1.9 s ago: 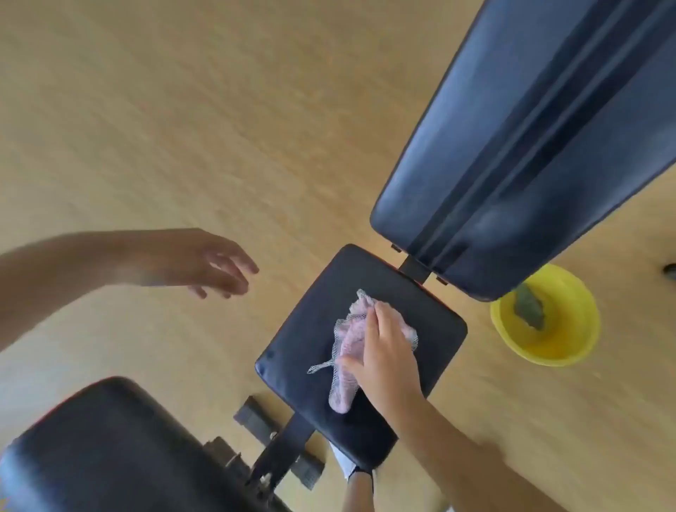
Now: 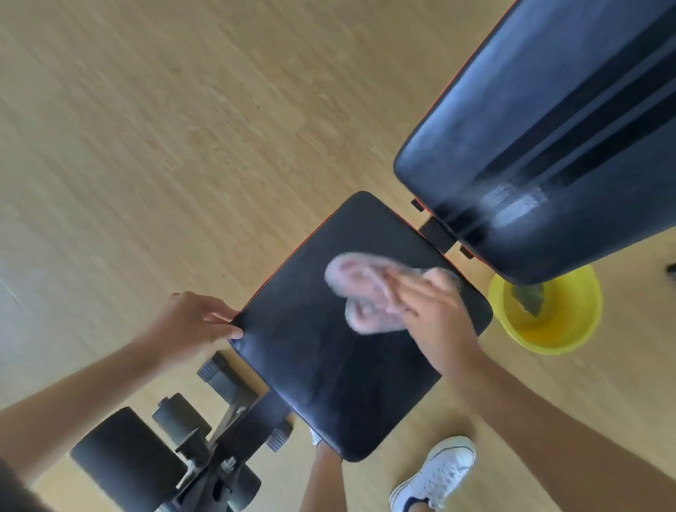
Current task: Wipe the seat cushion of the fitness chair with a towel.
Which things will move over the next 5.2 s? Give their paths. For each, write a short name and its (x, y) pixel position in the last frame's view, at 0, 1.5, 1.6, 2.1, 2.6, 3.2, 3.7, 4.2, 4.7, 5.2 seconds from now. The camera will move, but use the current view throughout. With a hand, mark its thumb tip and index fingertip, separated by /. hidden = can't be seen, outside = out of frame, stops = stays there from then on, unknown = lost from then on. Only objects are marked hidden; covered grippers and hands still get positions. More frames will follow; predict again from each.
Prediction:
pink towel with checkered trim: (370, 291) (430, 333) (343, 413) (334, 393) (290, 381) (365, 201) (385, 220) (447, 277) (371, 436) (318, 444)
right hand: (394, 307)/(387, 307) (434, 350)/(427, 348) (380, 380)/(372, 421) (349, 412)/(346, 416) (310, 386)/(292, 387) (349, 203)/(372, 190) (379, 213)/(416, 214) (445, 267)/(483, 289) (369, 424)/(379, 471) (325, 404)/(307, 424)

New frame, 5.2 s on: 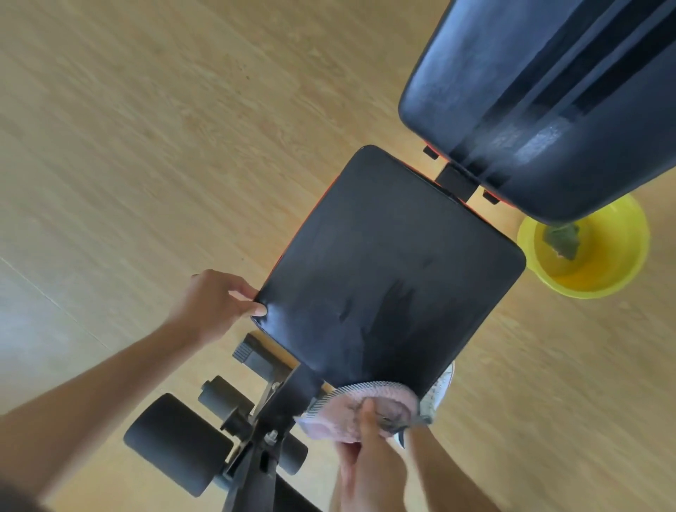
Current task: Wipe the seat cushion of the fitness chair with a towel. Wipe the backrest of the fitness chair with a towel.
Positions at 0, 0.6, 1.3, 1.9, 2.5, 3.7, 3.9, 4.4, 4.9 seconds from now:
pink towel with checkered trim: (354, 412) (312, 372) outside outside outside outside outside outside outside
left hand: (265, 307)/(258, 306) (260, 313)/(259, 299) outside outside outside outside outside outside outside
right hand: (356, 372)/(340, 393) (314, 360)/(310, 386) outside outside outside outside outside outside outside

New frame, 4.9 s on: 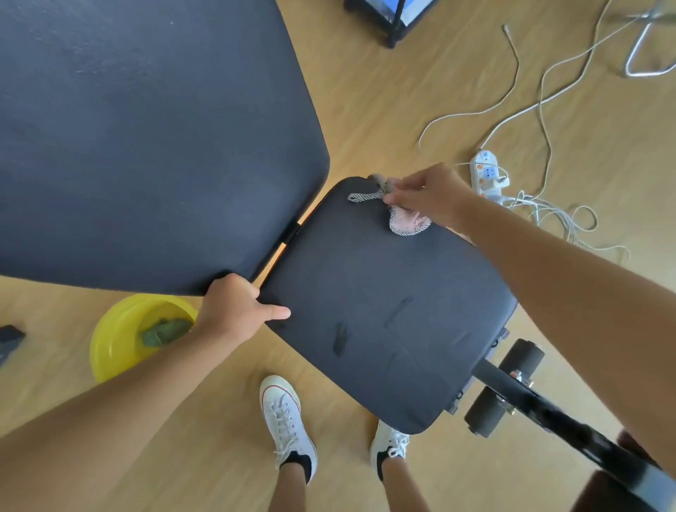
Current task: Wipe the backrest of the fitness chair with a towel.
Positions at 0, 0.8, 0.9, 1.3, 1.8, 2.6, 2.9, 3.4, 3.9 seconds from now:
pink towel with checkered trim: (404, 211) (468, 377) (439, 418) (424, 420) (289, 331) (389, 393) (393, 309) (350, 325) (438, 299)
left hand: (292, 311)/(250, 321) (288, 316)/(248, 321) (289, 317)/(240, 305) (286, 318)/(250, 323) (283, 316)/(245, 309) (292, 313)/(243, 307) (289, 310)/(236, 317) (288, 314)/(239, 312) (287, 315)/(244, 316)
right hand: (385, 197)/(390, 191) (471, 348)/(470, 376) (442, 388)/(440, 418) (436, 398)/(432, 434) (291, 338)/(279, 341) (389, 388)/(395, 398) (384, 338)/(386, 329) (374, 348)/(371, 346) (448, 331)/(447, 328)

